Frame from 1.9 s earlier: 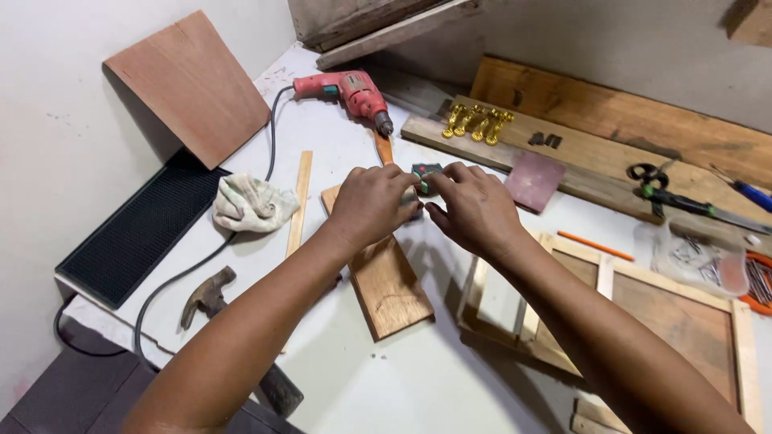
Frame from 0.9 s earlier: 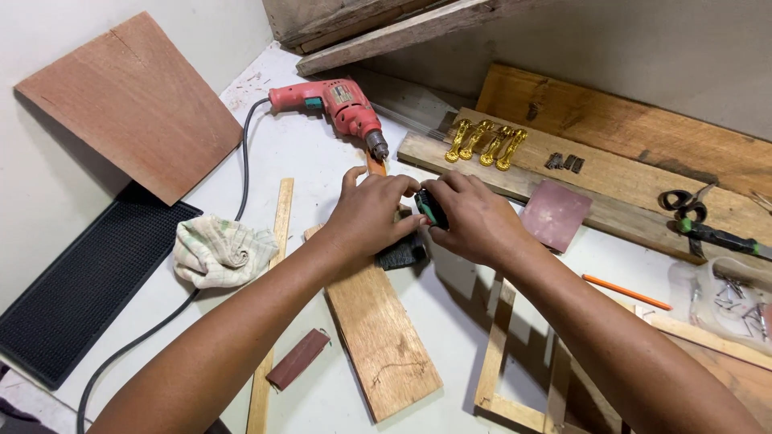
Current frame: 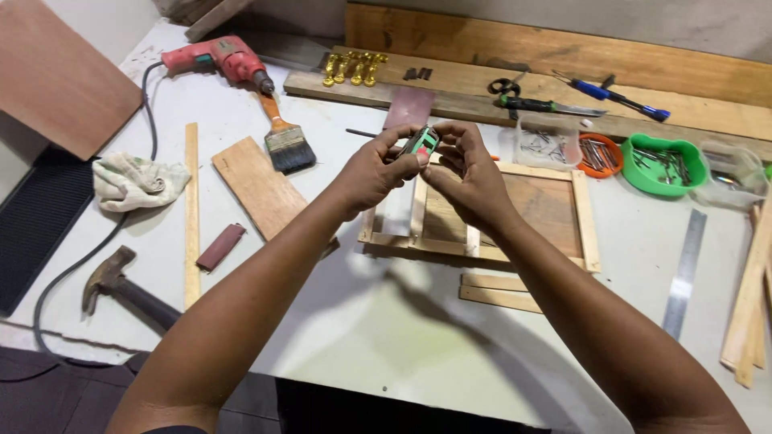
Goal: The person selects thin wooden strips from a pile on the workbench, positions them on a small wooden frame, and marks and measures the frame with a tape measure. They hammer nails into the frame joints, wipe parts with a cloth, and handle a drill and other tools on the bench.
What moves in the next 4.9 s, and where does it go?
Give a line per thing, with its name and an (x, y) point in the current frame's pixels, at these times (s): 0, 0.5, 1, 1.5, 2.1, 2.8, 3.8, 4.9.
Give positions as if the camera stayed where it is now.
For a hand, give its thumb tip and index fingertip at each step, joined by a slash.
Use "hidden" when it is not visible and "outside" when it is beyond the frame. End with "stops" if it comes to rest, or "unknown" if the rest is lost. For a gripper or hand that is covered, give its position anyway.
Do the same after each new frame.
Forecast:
green and black tape measure: (419, 143) (518, 147) (464, 156) (454, 156) (459, 166) (445, 233) (437, 228) (340, 132)
left hand: (425, 158)/(426, 133) (547, 167)/(528, 146) (485, 164)/(461, 160) (475, 167)/(449, 156) (485, 176)/(459, 171) (468, 230)/(447, 222) (465, 228)/(442, 218) (346, 157)/(352, 116)
right hand: (422, 171)/(440, 129) (540, 159)/(535, 158) (564, 180)/(562, 177) (545, 187)/(548, 177) (553, 186)/(555, 188) (554, 258)/(554, 243) (548, 255)/(549, 242) (359, 139)/(361, 128)

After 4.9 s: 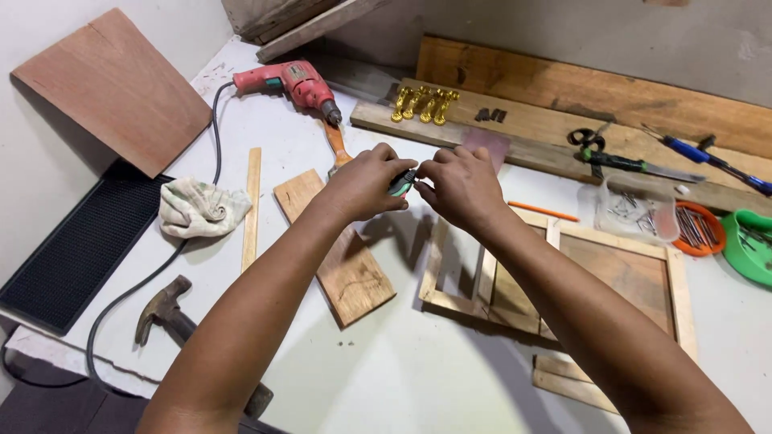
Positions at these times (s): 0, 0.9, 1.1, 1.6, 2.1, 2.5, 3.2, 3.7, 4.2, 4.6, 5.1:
green and black tape measure: (402, 182) (377, 153) (373, 148) stops
short thin wooden strip: (564, 369) (564, 369) (564, 369) (564, 369) (591, 354) (602, 340) (597, 270) (573, 274) stops
left hand: (404, 207)/(415, 163) (427, 180)/(429, 149) (479, 213)/(481, 179) (606, 353)/(608, 322) (592, 389)/(584, 379) (614, 374)/(602, 346) (616, 289)/(602, 262) (595, 291)/(590, 263) (602, 294)/(597, 268) (604, 296)/(596, 265) (603, 296)/(600, 263)
right hand: (420, 189)/(423, 177) (434, 178)/(433, 161) (491, 206)/(488, 191) (628, 348)/(627, 333) (616, 395)/(618, 384) (640, 381)/(646, 372) (634, 269)/(632, 245) (603, 275)/(595, 253) (604, 278)/(600, 257) stops

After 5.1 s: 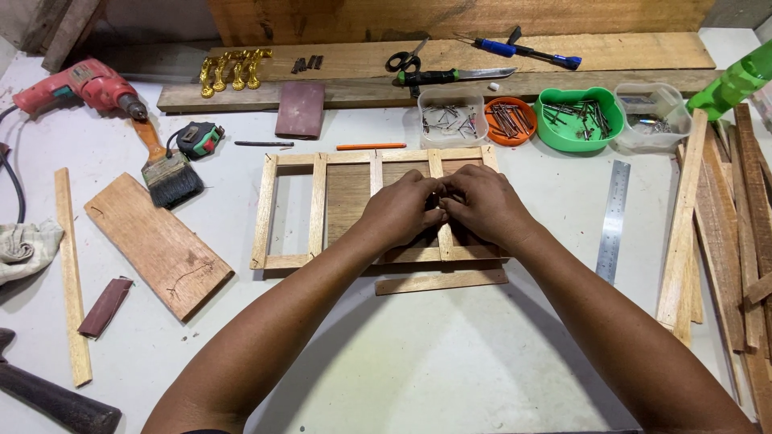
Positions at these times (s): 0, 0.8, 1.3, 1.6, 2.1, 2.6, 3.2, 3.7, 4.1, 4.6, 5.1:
left hand: (445, 217)/(440, 187) (447, 228)/(439, 197) (446, 274)/(436, 246) (446, 267)/(435, 248) (445, 266)/(435, 250) (446, 272)/(441, 245) (456, 175)/(455, 161) (441, 110)/(438, 112) (445, 108)/(438, 108) (449, 118)/(443, 114) (448, 112)/(449, 110)
right hand: (445, 202)/(441, 185) (451, 205)/(450, 186) (458, 280)/(458, 251) (456, 272)/(459, 253) (453, 271)/(460, 254) (453, 272)/(460, 256) (475, 176)/(475, 164) (474, 111)/(463, 108) (465, 109)/(462, 101) (471, 120)/(478, 115) (471, 116)/(479, 112)

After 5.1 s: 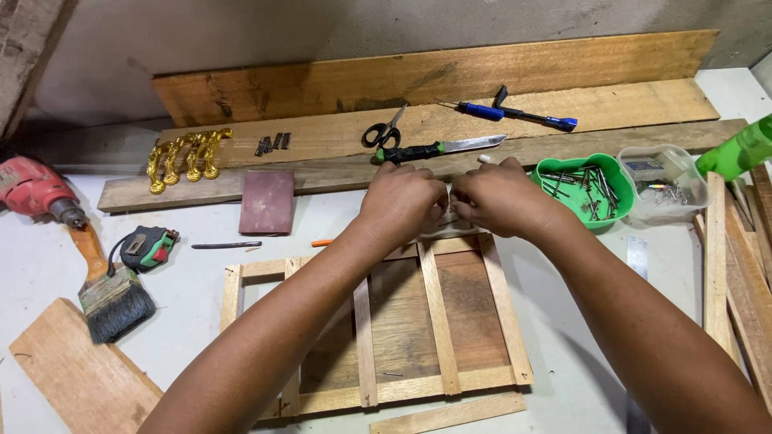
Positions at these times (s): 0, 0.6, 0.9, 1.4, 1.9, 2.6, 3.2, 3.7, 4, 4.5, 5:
short thin wooden strip: (438, 316) (438, 316) (436, 315) (438, 317) (437, 322) (439, 324) (423, 365) stops
left hand: (433, 207)/(434, 202) (433, 262)/(418, 249) (433, 305)/(414, 261) (437, 305)/(420, 263) (437, 306)/(418, 265) (436, 305)/(422, 260) (413, 312)/(402, 271) outside/(147, 399) outside outside outside
right hand: (461, 209)/(470, 201) (444, 250)/(445, 242) (437, 263)/(443, 255) (429, 258)/(437, 250) (429, 262)/(436, 256) (429, 260)/(435, 246) (409, 297)/(413, 279) outside/(141, 419) outside outside outside

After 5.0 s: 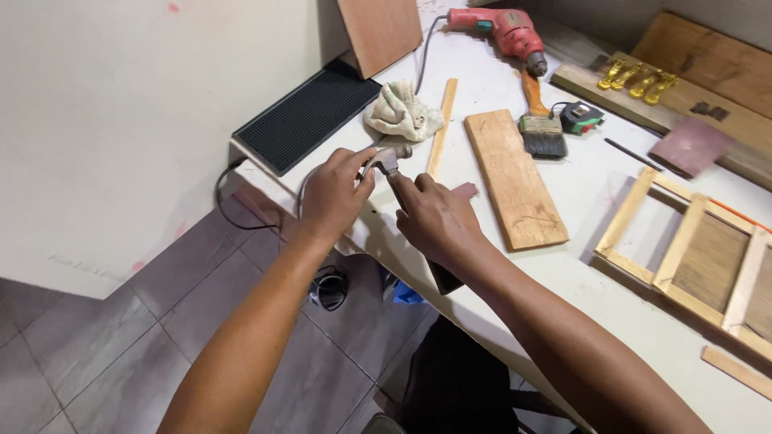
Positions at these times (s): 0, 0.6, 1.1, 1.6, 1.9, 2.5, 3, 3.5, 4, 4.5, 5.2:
short thin wooden strip: outside outside outside outside outside outside outside outside outside outside (769, 324)
claw hammer with black handle: (411, 210) (692, 225) outside outside outside outside outside outside outside outside (501, 201)
left hand: (372, 173)/(373, 150) (688, 205)/(710, 176) outside outside outside outside outside outside outside (769, 196)/outside (466, 144)/(467, 121)
right hand: (402, 217)/(395, 175) (702, 257)/(715, 212) outside outside outside outside outside outside outside outside (487, 183)/(502, 153)

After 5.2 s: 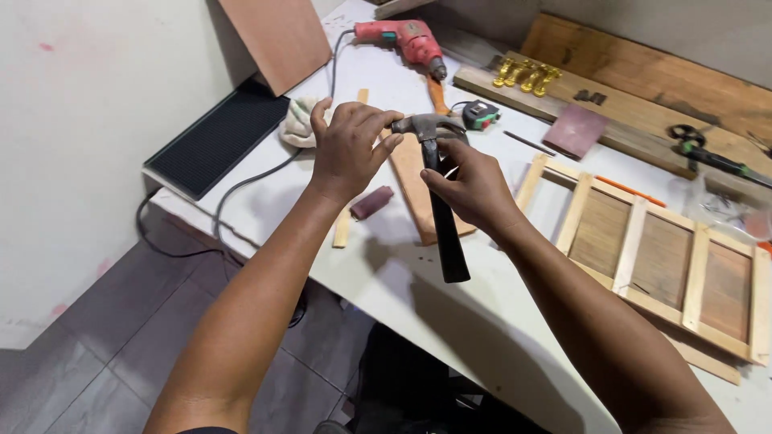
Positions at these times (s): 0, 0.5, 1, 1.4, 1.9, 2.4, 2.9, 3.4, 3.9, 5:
short thin wooden strip: (696, 276) (696, 276) (696, 276) (696, 276) (696, 276) (752, 275) stops
claw hammer with black handle: (438, 187) (329, 223) (331, 226) (319, 233) stops
left hand: (400, 138)/(399, 117) (281, 197)/(278, 184) (290, 202)/(277, 186) (400, 169)/(402, 154) (639, 228)/(652, 211) (680, 324)/(680, 303) (686, 318)/(678, 299) (685, 321)/(681, 297) (686, 324)/(685, 298) (686, 328)/(684, 297)
right hand: (424, 172)/(435, 143) (312, 216)/(321, 201) (314, 218)/(323, 202) (401, 189)/(410, 173) (645, 240)/(652, 220) (695, 330)/(705, 314) (691, 324)/(699, 312) (695, 326)/(701, 313) (700, 327)/(707, 312) (695, 332)/(709, 316)

